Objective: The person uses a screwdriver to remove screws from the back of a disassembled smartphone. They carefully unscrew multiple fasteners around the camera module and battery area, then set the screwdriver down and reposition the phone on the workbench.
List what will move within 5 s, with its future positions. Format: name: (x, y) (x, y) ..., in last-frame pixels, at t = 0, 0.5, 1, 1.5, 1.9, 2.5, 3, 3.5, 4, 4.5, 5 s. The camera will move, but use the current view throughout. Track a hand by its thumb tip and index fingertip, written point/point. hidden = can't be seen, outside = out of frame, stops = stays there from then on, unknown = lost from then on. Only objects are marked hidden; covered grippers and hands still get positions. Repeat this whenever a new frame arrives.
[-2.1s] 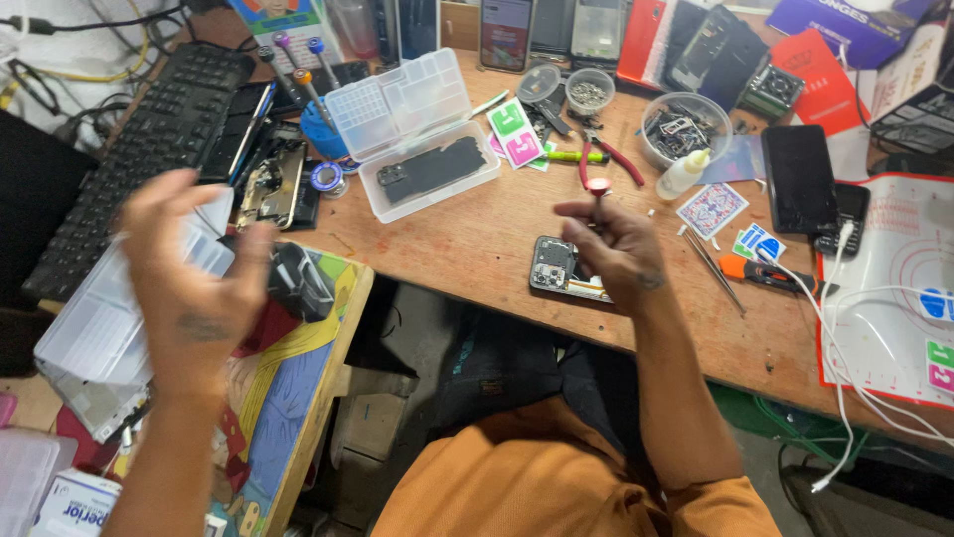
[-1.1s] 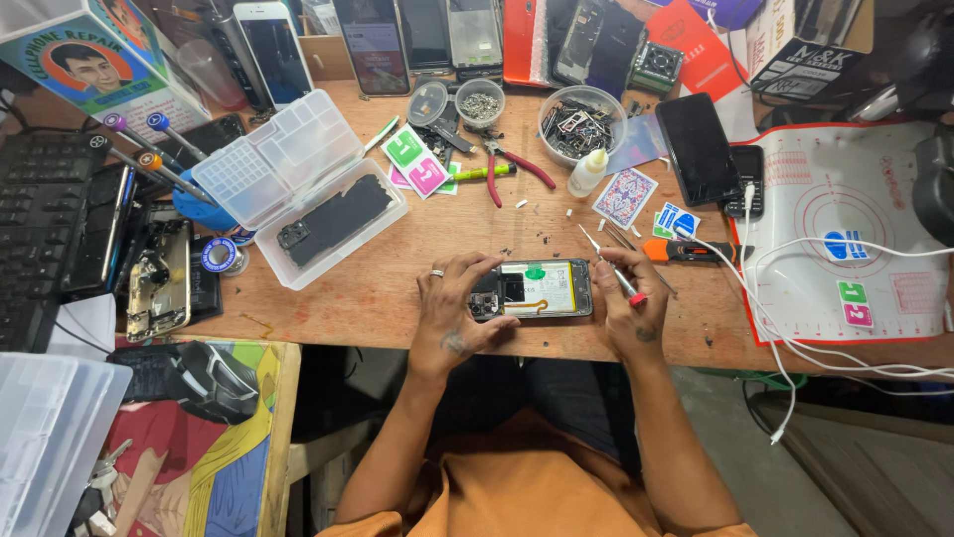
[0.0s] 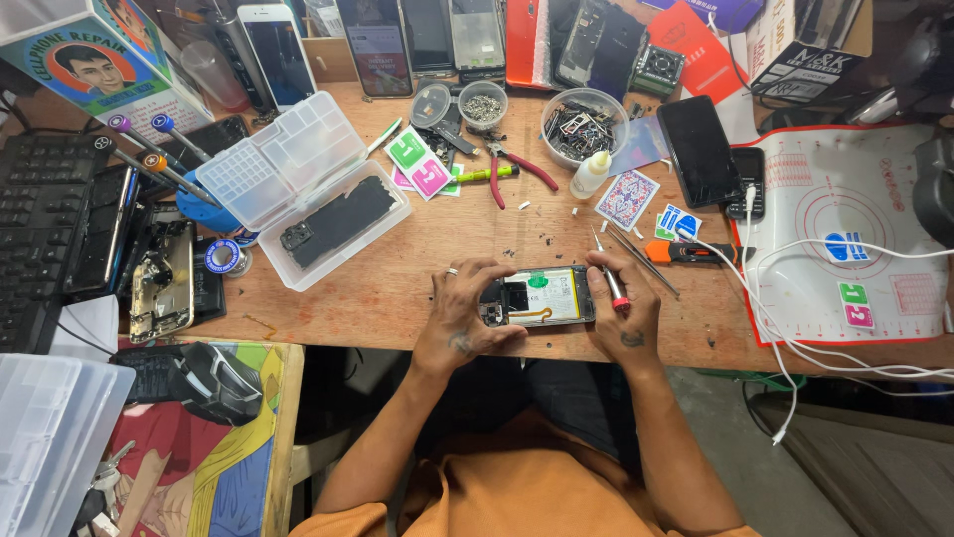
opened smartphone with exposed battery: (534, 295) (532, 295) (533, 298) (484, 256) (458, 241) (460, 244) (460, 242) (447, 237) (454, 241) (467, 249) (468, 252)
red-capped precision screwdriver: (611, 274) (603, 277) (622, 285) (639, 258) (659, 273) stops
left hand: (529, 342)/(509, 272) (527, 343)/(509, 264) (526, 343)/(500, 270) (485, 298)/(438, 250) (471, 280)/(416, 249) (471, 280)/(416, 250) (472, 282)/(419, 251) (466, 277)/(408, 250) (471, 282)/(414, 252) (479, 291)/(426, 254) (482, 291)/(430, 254)
right hand: (593, 272)/(592, 256) (586, 276)/(588, 258) (617, 288)/(611, 258) (637, 278)/(637, 255) (522, 302)/(581, 237) (528, 322)/(507, 298) (669, 380)/(673, 364) (443, 313)/(447, 268) (510, 233)/(518, 208) (667, 374)/(673, 348) (500, 297)/(498, 250)

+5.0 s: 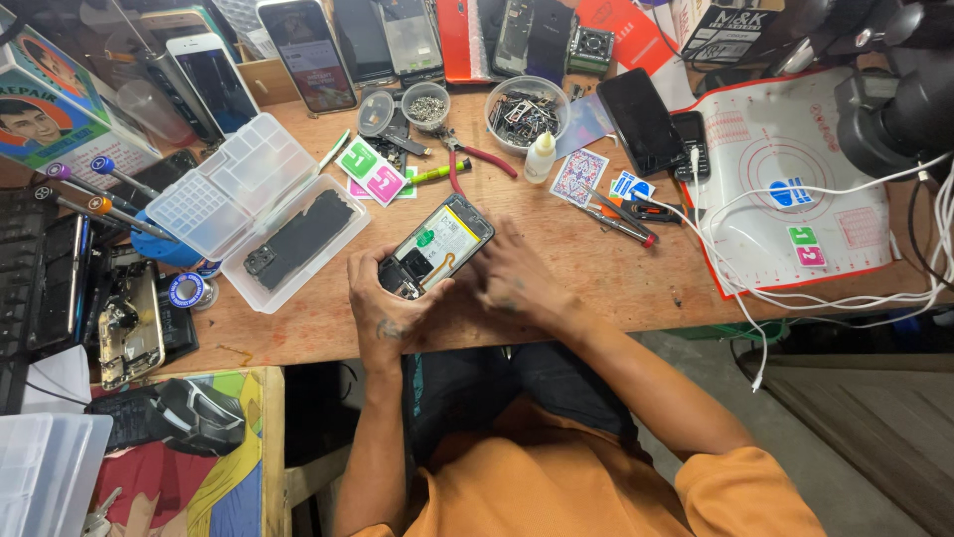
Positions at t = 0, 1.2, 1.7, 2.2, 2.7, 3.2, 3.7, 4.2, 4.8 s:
opened smartphone with exposed battery: (435, 248) (489, 265) (483, 263) (469, 269) (463, 276) stops
metal tweezers: (620, 213) (620, 213) (581, 187) (501, 225) (484, 249) (488, 237) (496, 232) (490, 220) (500, 222)
left hand: (451, 282)/(395, 252) (495, 307)/(453, 248) (494, 305)/(450, 247) (513, 298)/(487, 241) (523, 286)/(486, 234) stops
right hand: (472, 287)/(463, 241) (596, 238)/(603, 228) (602, 210)/(611, 199) (535, 263)/(541, 240) (534, 281)/(534, 264) (535, 275)/(532, 262) (541, 272)/(532, 253) (542, 258)/(540, 244) (542, 251)/(541, 244)

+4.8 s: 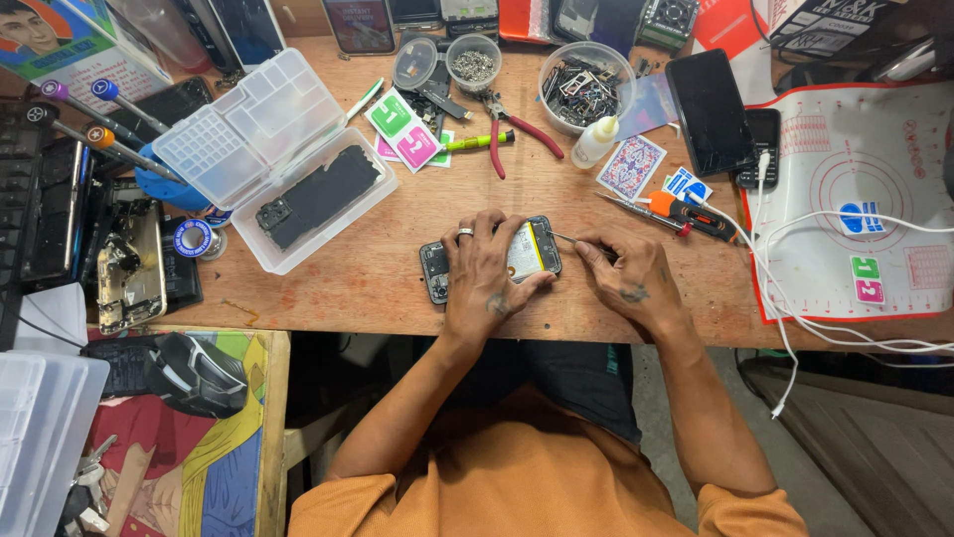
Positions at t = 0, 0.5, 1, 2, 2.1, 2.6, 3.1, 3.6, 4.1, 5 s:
right hand: (580, 247)/(579, 238) (584, 260)/(577, 239) (586, 263)/(573, 239) (573, 257)/(566, 237) (572, 257)/(565, 237) (586, 270)/(573, 247) (579, 267)/(570, 246) (566, 266)/(564, 248) (566, 262)/(561, 243) (564, 254)/(560, 234)

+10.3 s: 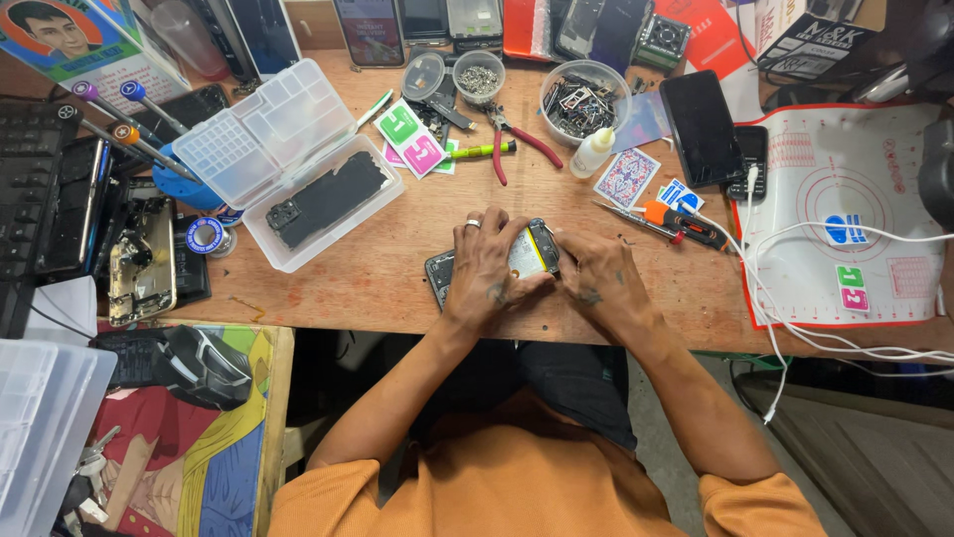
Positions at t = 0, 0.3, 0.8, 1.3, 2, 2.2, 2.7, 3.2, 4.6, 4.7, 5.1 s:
metal tweezers: (563, 248) (571, 252) (568, 246) (559, 245) (556, 227) (575, 233) (574, 243) (575, 227) (564, 227) (565, 224) (567, 215)
left hand: (550, 283)/(526, 221) (551, 282)/(526, 221) (556, 281)/(524, 220) (556, 277)/(526, 218) (552, 280)/(526, 218) (552, 271)/(520, 213) (535, 222)/(530, 220) (394, 268)/(382, 305) (542, 247)/(524, 219) (543, 243)/(525, 219) (536, 216)/(528, 215)
right hand: (562, 255)/(558, 242) (561, 253)/(556, 230) (560, 244)/(557, 222) (562, 257)/(561, 244) (554, 235)/(547, 212) (563, 235)/(559, 218) (566, 252)/(556, 238) (581, 233)/(572, 222) (570, 233)/(556, 219) (574, 235)/(555, 215) (570, 220)/(568, 207)

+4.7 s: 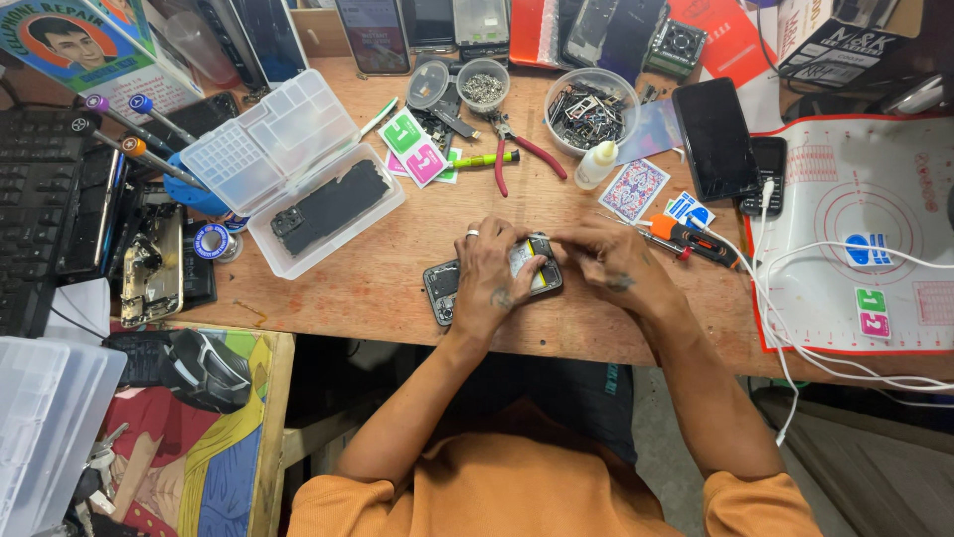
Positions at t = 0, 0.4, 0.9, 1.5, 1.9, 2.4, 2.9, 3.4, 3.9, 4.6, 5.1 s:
metal tweezers: (566, 242) (570, 232) (567, 233) (558, 239) (552, 236) (552, 233) (562, 238) (557, 237) (550, 237) stops
left hand: (545, 260)/(527, 235) (538, 233)/(529, 232) (521, 230)/(524, 230) (484, 240)/(481, 242) (555, 304)/(515, 238) (557, 291)/(530, 235) (544, 239)/(541, 236) (533, 238)/(532, 236) (550, 264)/(523, 229) (564, 299)/(527, 234) (552, 268)/(531, 230)
right hand: (576, 252)/(556, 232) (572, 237)/(571, 224) (572, 240)/(569, 223) (565, 246)/(566, 239) (560, 238)/(559, 234) (575, 239)/(567, 232) (567, 243)/(567, 233) (563, 245)/(561, 234) (553, 243)/(555, 237) (558, 244)/(547, 238) (566, 239)/(555, 229)

